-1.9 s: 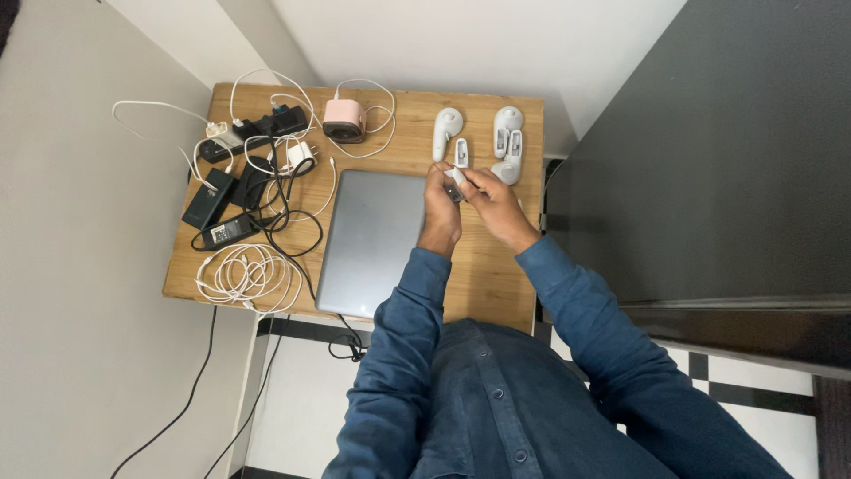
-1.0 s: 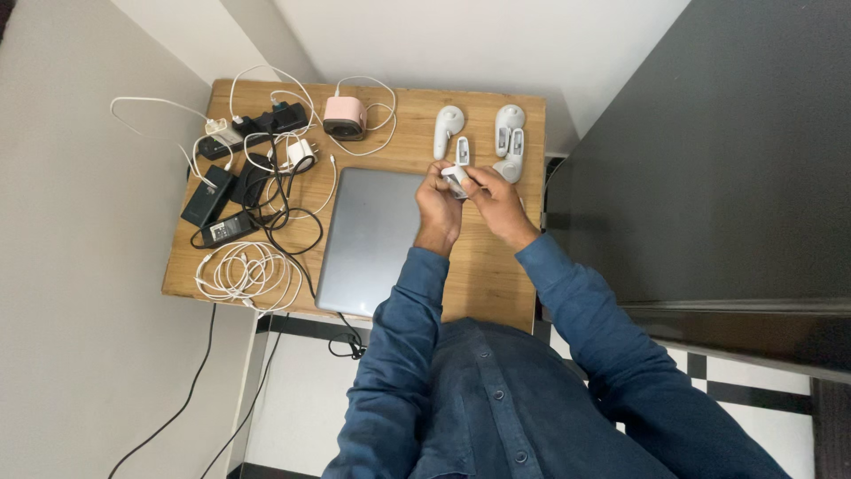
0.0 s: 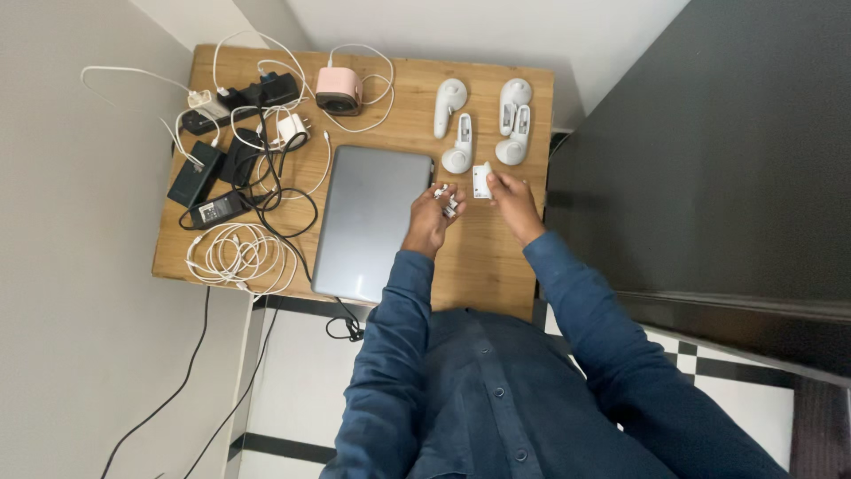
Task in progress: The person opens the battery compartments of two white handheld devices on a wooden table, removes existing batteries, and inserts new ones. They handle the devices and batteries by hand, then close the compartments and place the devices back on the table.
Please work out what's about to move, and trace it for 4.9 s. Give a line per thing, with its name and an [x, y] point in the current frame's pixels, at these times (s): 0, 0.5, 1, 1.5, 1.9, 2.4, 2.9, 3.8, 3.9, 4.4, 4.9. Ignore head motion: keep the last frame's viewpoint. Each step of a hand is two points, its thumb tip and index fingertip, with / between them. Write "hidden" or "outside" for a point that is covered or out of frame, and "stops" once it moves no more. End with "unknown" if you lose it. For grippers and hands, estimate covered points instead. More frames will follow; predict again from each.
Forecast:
white battery tray: [481, 181] [479, 190] [467, 203] [473, 186] [480, 183] [482, 180] [489, 179] [482, 192] stops
white AA battery: [451, 204] [448, 221] hidden hidden hidden hidden hidden [455, 232] [449, 231] [451, 215] [445, 215]
white AA battery: [448, 212] [448, 222] hidden hidden hidden hidden hidden hidden hidden [419, 235] [412, 231]
left hand: [445, 191]/[445, 183] [447, 212]/[445, 203] [464, 213]/[466, 211] [467, 201]/[463, 194] [473, 198]/[470, 193] [479, 199]/[471, 184] [487, 200]/[480, 185] [453, 223]/[455, 219] [448, 225]/[450, 217] [424, 241]/[421, 224] [419, 232]/[415, 219]
right hand: [490, 177]/[483, 178] [486, 191]/[486, 187] [475, 207]/[478, 209] [484, 210]/[486, 207] [496, 213]/[496, 211] [512, 210]/[514, 210] [520, 199]/[526, 195] [452, 233]/[453, 197] [446, 236]/[449, 195] [445, 223]/[450, 199] [440, 221]/[445, 194]

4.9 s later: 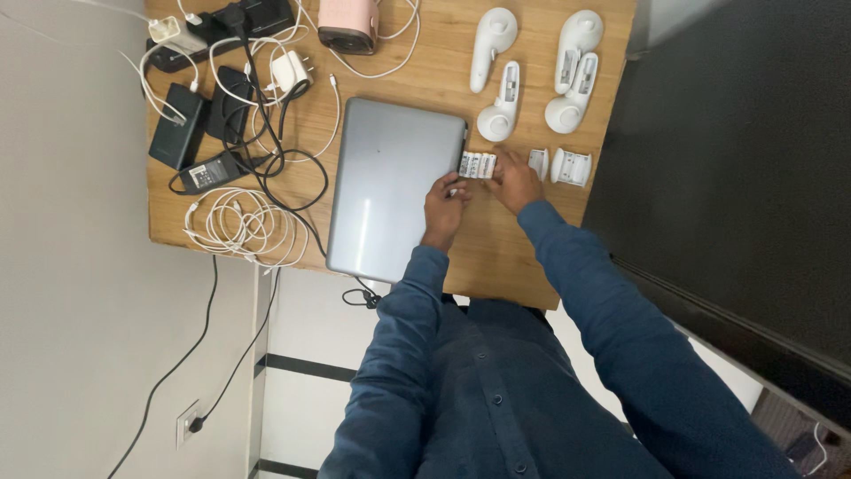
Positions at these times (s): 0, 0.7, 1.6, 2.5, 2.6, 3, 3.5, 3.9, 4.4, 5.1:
white handheld controller: [491, 43] [491, 43] [491, 43] [491, 43] [491, 43] [491, 43] [491, 43] [491, 43] [504, 11] [476, 24]
white AA battery: [491, 166] [505, 155] stops
white AA battery: [452, 192] [478, 201] [525, 159] [514, 152] [516, 151] [520, 163] [514, 154] stops
left hand: [460, 193]/[455, 174] [476, 186]/[478, 171] [461, 164]/[463, 143] [473, 155]/[473, 143] [473, 153]/[474, 141] [478, 149]/[478, 136] [481, 126]/[479, 110] [482, 92]/[480, 75] [462, 92]/[458, 74] [456, 92]/[447, 78]
right hand: [487, 182]/[497, 148] [505, 186]/[520, 158] [522, 171]/[531, 164] [510, 160]/[520, 158] [513, 161]/[522, 159] [522, 149]/[534, 149] [512, 120]/[547, 86] [505, 82]/[527, 62] [475, 45]/[505, 26] [487, 49]/[505, 26]

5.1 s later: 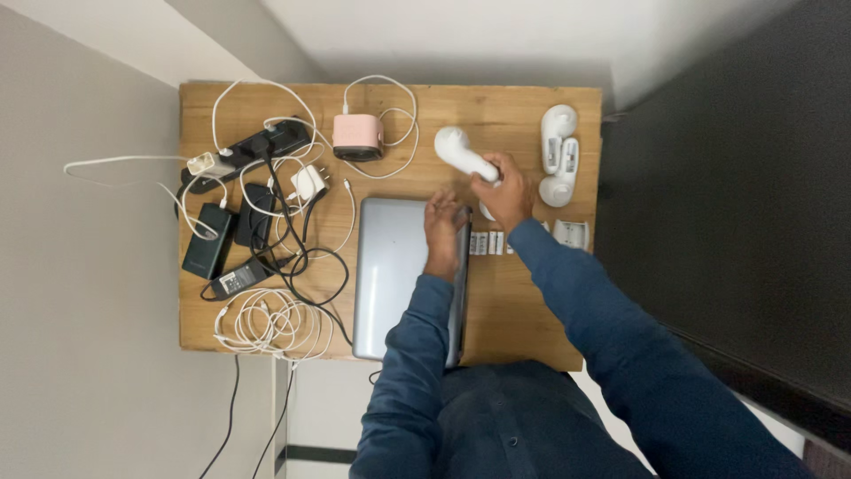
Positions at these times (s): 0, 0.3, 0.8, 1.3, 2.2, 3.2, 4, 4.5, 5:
white handheld controller: [463, 154] [469, 206] [495, 231] [514, 227] [538, 235] [543, 232] [525, 236] [528, 247] [528, 249]
left hand: [451, 205]/[442, 192] [423, 210]/[440, 189] [484, 262]/[464, 225] [519, 274]/[492, 234] [557, 294]/[544, 244] [562, 287]/[548, 244] [537, 275]/[527, 222] stops
right hand: [475, 175]/[487, 157] [495, 230]/[503, 205] [548, 250]/[552, 216] [572, 245]/[566, 206] [581, 262]/[565, 212] [583, 256]/[566, 211] [569, 259]/[574, 227] [573, 272]/[574, 243] [572, 275]/[571, 248]

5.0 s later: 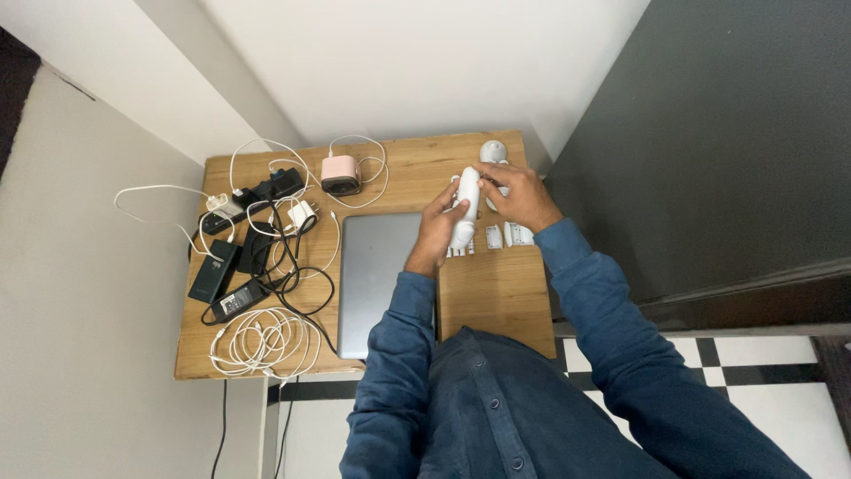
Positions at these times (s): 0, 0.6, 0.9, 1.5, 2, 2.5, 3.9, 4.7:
white handheld controller: [465, 205] [466, 205] [464, 201] [461, 199] [454, 199] [448, 205] [436, 194] [438, 184]
white battery tray with red batteries: hidden hidden hidden [473, 178] [468, 185] [470, 193] [476, 195] [472, 186]
left hand: [467, 202]/[459, 179] [465, 201]/[459, 178] [466, 199]/[458, 173] [465, 198]/[451, 170] [458, 200]/[441, 175] [451, 204]/[436, 180] [440, 196]/[423, 189] [439, 180]/[433, 175]
right hand: [479, 183]/[475, 165] [482, 182]/[477, 165] [482, 179]/[479, 165] [472, 186]/[476, 163] [470, 193]/[476, 171] [475, 198]/[478, 176] [479, 198]/[481, 184] [476, 189]/[479, 178]

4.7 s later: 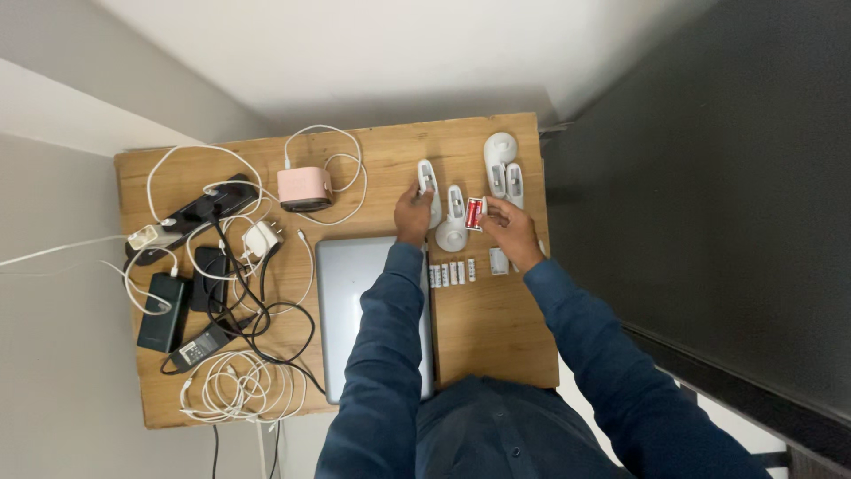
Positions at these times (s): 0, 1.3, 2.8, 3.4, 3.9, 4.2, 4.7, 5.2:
white battery tray with red batteries: [476, 213] [476, 221] [474, 275] [454, 278] [467, 285] [470, 292] [462, 282] [457, 275]
left hand: [430, 189]/[421, 178] [446, 216]/[437, 205] [455, 268]/[446, 250] [449, 278]/[449, 256] [471, 287]/[465, 258] [476, 298]/[471, 270] [469, 292]/[459, 266] [465, 289]/[451, 259]
right hand: [481, 220]/[484, 199] [482, 228]/[483, 207] [488, 290]/[481, 269] [478, 294]/[472, 278] [487, 291]/[469, 279] [491, 293]/[471, 280] [483, 275]/[464, 266] [479, 271]/[471, 272]

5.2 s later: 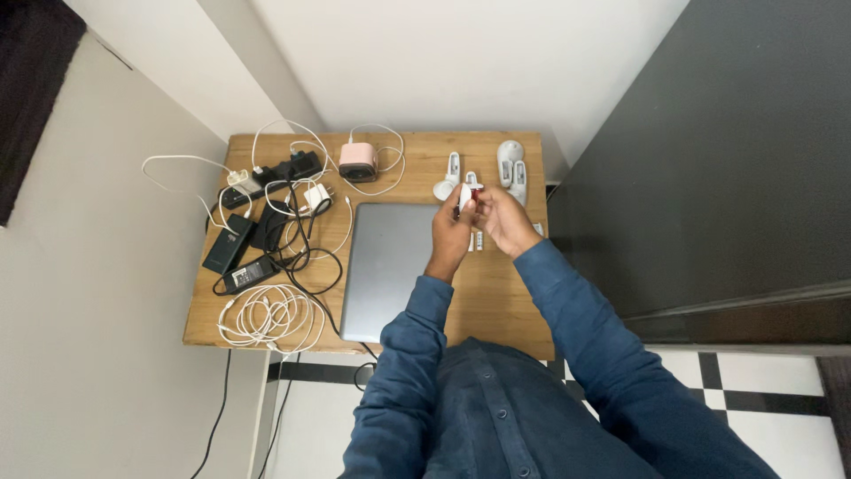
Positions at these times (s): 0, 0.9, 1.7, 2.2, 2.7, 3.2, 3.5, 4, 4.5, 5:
white battery tray with red batteries: [468, 196] [472, 198] [474, 196] [467, 195] [468, 198] [463, 202] [456, 200] [441, 211] [437, 219] [438, 221]
left hand: [472, 205]/[464, 187] [477, 206]/[472, 184] [478, 204]/[470, 183] [474, 197]/[468, 181] [475, 202]/[468, 186] [469, 207]/[458, 191] [463, 203]/[452, 187] [444, 206]/[444, 197] [444, 210]/[447, 214] [447, 219]/[448, 220]
right hand: [484, 192]/[478, 194] [487, 187]/[473, 187] [491, 187]/[474, 186] [484, 186]/[472, 184] [484, 188]/[469, 187] [477, 191]/[466, 189] [471, 198]/[460, 195] [458, 207]/[450, 207] [452, 219]/[446, 209] [453, 224]/[448, 215]

